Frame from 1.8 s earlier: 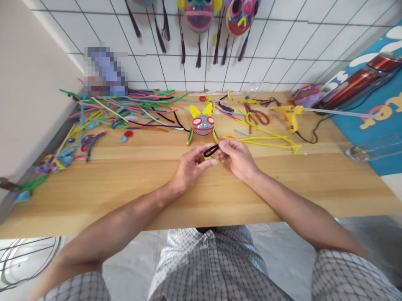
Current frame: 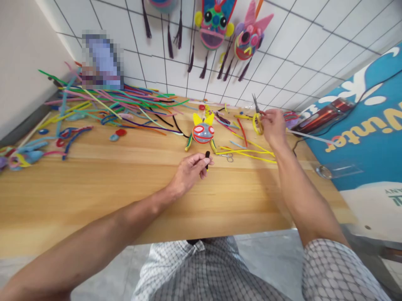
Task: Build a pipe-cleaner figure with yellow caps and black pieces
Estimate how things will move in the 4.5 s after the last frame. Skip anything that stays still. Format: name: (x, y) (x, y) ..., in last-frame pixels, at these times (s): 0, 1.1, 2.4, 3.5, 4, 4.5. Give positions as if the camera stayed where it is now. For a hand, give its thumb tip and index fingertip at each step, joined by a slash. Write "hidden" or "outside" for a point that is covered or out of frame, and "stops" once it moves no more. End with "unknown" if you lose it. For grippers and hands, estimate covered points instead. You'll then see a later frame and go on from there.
folded black pipe cleaner: (207, 159) (210, 158) (212, 160) (186, 136) (168, 138) (168, 138)
red and yellow scissors: (258, 119) (223, 171) (224, 173) (248, 132) stops
left hand: (212, 159)/(210, 164) (207, 161)/(210, 168) (209, 167)/(211, 174) (189, 153)/(188, 139) (216, 198)/(208, 174) (225, 237)/(222, 199)
right hand: (262, 120)/(260, 112) (225, 171)/(213, 170) (224, 171)/(213, 172) (234, 142)/(230, 137) (195, 200)/(183, 186) unknown

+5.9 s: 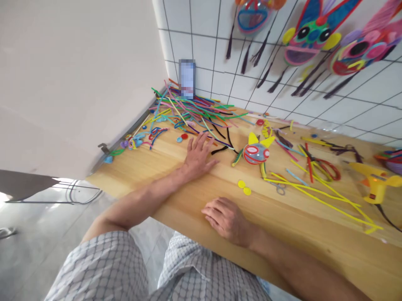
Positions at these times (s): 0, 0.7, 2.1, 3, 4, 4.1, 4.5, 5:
left hand: (217, 161)/(214, 140) (209, 155)/(209, 147) (211, 154)/(212, 154) (217, 149)/(212, 155) (218, 152)/(214, 158) (218, 153)/(215, 157) (219, 154)/(214, 157) (220, 155)/(210, 160)

